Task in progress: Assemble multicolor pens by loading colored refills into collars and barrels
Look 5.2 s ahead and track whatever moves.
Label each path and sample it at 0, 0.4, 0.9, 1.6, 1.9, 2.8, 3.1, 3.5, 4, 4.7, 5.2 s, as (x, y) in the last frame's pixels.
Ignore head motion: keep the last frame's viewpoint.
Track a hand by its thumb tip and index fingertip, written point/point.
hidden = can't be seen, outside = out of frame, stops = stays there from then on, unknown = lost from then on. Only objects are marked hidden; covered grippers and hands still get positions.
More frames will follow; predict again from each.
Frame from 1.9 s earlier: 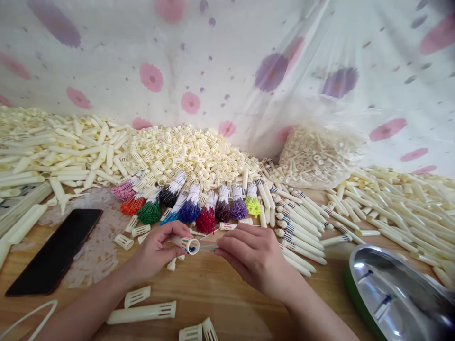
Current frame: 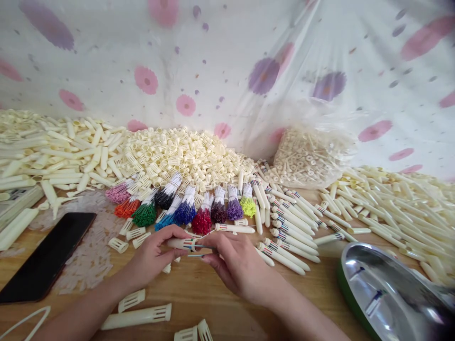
cream pen barrel with slotted collar: (180, 243) (173, 234) (170, 229) (180, 235) (187, 239) (187, 238) (189, 240) (190, 239) (186, 235) (176, 232) (180, 240)
teal tweezers: (200, 251) (216, 232) (218, 254) (218, 254) (218, 254) (218, 254) (218, 254) (218, 254) (218, 254) (209, 252) (221, 232)
red-tipped refill: hidden hidden hidden hidden (202, 234) (219, 216) (212, 221) (209, 224) (199, 225) hidden hidden
left hand: (186, 248)/(190, 241) (179, 239)/(179, 231) (175, 234)/(172, 228) (186, 238)/(185, 237) (197, 232)/(197, 233) (186, 240)/(194, 233) (186, 244)/(195, 236) (188, 245)/(196, 236) (184, 241)/(195, 227) (176, 235)/(180, 229) (175, 239)/(182, 237)
right hand: (205, 256)/(202, 251) (214, 234)/(213, 236) (213, 238)/(212, 234) (203, 218)/(203, 220) (207, 223)/(202, 222) (239, 206)/(243, 204) (226, 212)/(228, 210) (222, 216)/(224, 214) (202, 224)/(202, 233) (213, 254)/(215, 247) (224, 235)/(217, 224)

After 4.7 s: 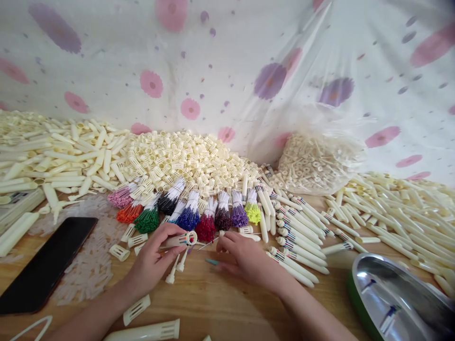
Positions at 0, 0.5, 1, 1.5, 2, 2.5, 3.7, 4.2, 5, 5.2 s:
cream pen barrel with slotted collar: (180, 241) (184, 249) (183, 247) (185, 247) (189, 252) (186, 255) (189, 258) (190, 257) (181, 248) (182, 247)
teal tweezers: (213, 262) (228, 243) (207, 246) (208, 245) (213, 245) (209, 250) (207, 255) (207, 256) (197, 239) (202, 228)
left hand: (180, 244)/(184, 237) (178, 248)/(186, 246) (178, 248)/(185, 245) (181, 251)/(193, 241) (184, 256)/(196, 245) (183, 258)/(191, 250) (185, 263)/(199, 251) (186, 262)/(199, 249) (184, 254)/(189, 244) (184, 253)/(187, 242)
right hand: (218, 264)/(220, 256) (231, 245)/(223, 234) (218, 245)/(225, 261) (219, 246)/(228, 260) (226, 245)/(225, 252) (222, 256)/(224, 260) (219, 254)/(224, 262) (222, 258)/(222, 262) (205, 245)/(201, 249) (213, 232)/(211, 234)

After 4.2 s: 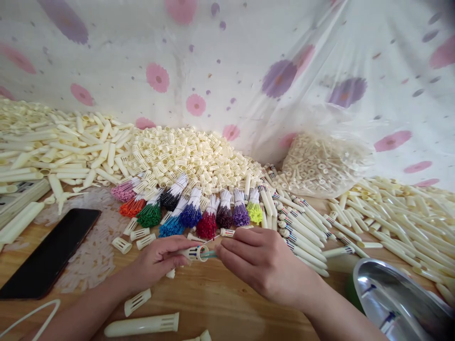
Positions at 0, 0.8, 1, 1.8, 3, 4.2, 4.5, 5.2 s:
cream pen barrel with slotted collar: (192, 253) (183, 243) (184, 243) (187, 239) (187, 247) (186, 243) stops
teal tweezers: (210, 253) (201, 236) (206, 225) (218, 271) stops
brown-tipped refill: hidden hidden hidden hidden (202, 244) (209, 221) (208, 221) (204, 223)
left hand: (187, 258)/(201, 246) (186, 250)/(191, 240) (186, 248)/(189, 238) (189, 243)/(191, 234) (191, 236)/(197, 232) (190, 247)/(195, 238) stops
right hand: (225, 256)/(224, 259) (208, 242)/(204, 245) (216, 229)/(214, 231) (230, 208)/(225, 211) (208, 255)/(202, 255) (221, 209)/(227, 208) (219, 211)/(223, 210) (210, 216)/(217, 216)

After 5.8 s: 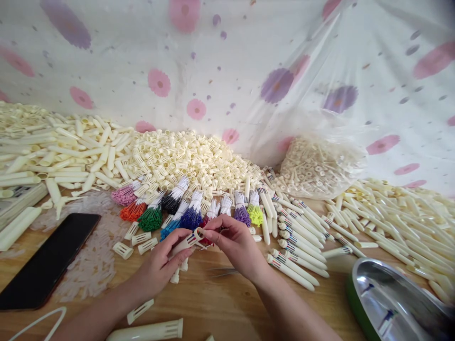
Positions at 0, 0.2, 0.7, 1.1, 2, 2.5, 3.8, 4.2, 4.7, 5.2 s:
cream pen barrel with slotted collar: (186, 244) (186, 245) (182, 250) (189, 261) (191, 275) (193, 262) (177, 240) (184, 242) (189, 244) (225, 236)
teal tweezers: (226, 272) (226, 272) (226, 269) (232, 252) (214, 267) (216, 261) (225, 238) (232, 271) stops
left hand: (189, 248)/(194, 237) (188, 249)/(193, 238) (180, 253)/(188, 246) (181, 264)/(194, 249) (185, 274)/(201, 271) (189, 267)/(201, 253) (182, 243)/(185, 234) (189, 247)/(189, 236) (192, 250)/(194, 238) (233, 217)/(233, 226)
right hand: (202, 233)/(205, 236) (202, 232)/(204, 238) (218, 276)/(222, 272) (237, 253)/(235, 257) (224, 266)/(221, 273) (224, 262)/(224, 270) (228, 241)/(224, 239) (241, 228)/(235, 228) (240, 211)/(240, 216) unknown

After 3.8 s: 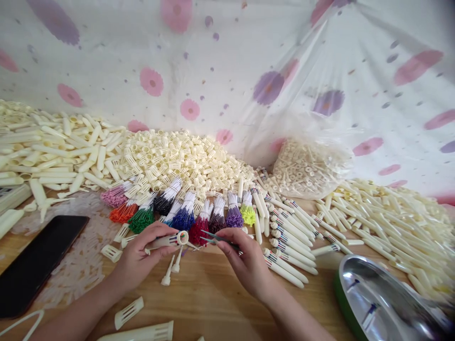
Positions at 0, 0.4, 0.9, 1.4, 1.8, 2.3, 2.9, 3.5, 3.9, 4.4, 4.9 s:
cream pen barrel with slotted collar: (168, 242) (176, 244) (181, 246) (217, 237) (222, 227) (205, 230) (193, 232) (192, 231) (187, 231) stops
teal tweezers: (216, 239) (224, 272) stops
purple-tipped refill: hidden hidden hidden hidden hidden (237, 202) (222, 209) (215, 211) (205, 213) (199, 219) (201, 221)
left hand: (173, 245)/(176, 235) (180, 249)/(181, 238) (184, 252)/(186, 239) (225, 217)/(225, 226) (224, 206)/(225, 214) (213, 212)/(216, 220) (197, 235)/(202, 227) (197, 234)/(201, 225) (193, 233)/(195, 222) (190, 234)/(195, 224) (190, 235)/(196, 225)
right hand: (219, 242)/(215, 239) (234, 228)/(228, 228) (233, 211)/(233, 216) unknown

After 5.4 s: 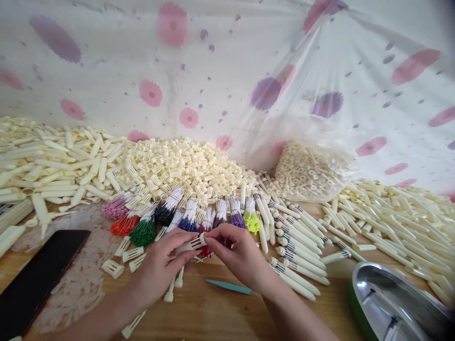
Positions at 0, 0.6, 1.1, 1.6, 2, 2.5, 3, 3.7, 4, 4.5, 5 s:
yellow-tipped refill: hidden hidden hidden hidden hidden (232, 243) (225, 223) (224, 224) (225, 224) (227, 224) (223, 226)
left hand: (193, 248)/(201, 237) (195, 251)/(202, 242) (194, 240)/(197, 237) (202, 246)/(201, 248) (203, 247)/(204, 250) (203, 248)/(205, 248) (202, 248)/(204, 241) (204, 253)/(206, 243) stops
right hand: (206, 240)/(202, 246) (208, 250)/(206, 254) (263, 211)/(258, 210) (261, 220)/(250, 220) (262, 222)/(249, 219) (247, 253)/(234, 245) (244, 209)/(249, 208) (237, 212)/(242, 210) (240, 211)/(245, 209) (242, 209)/(246, 208) (234, 212)/(237, 211)

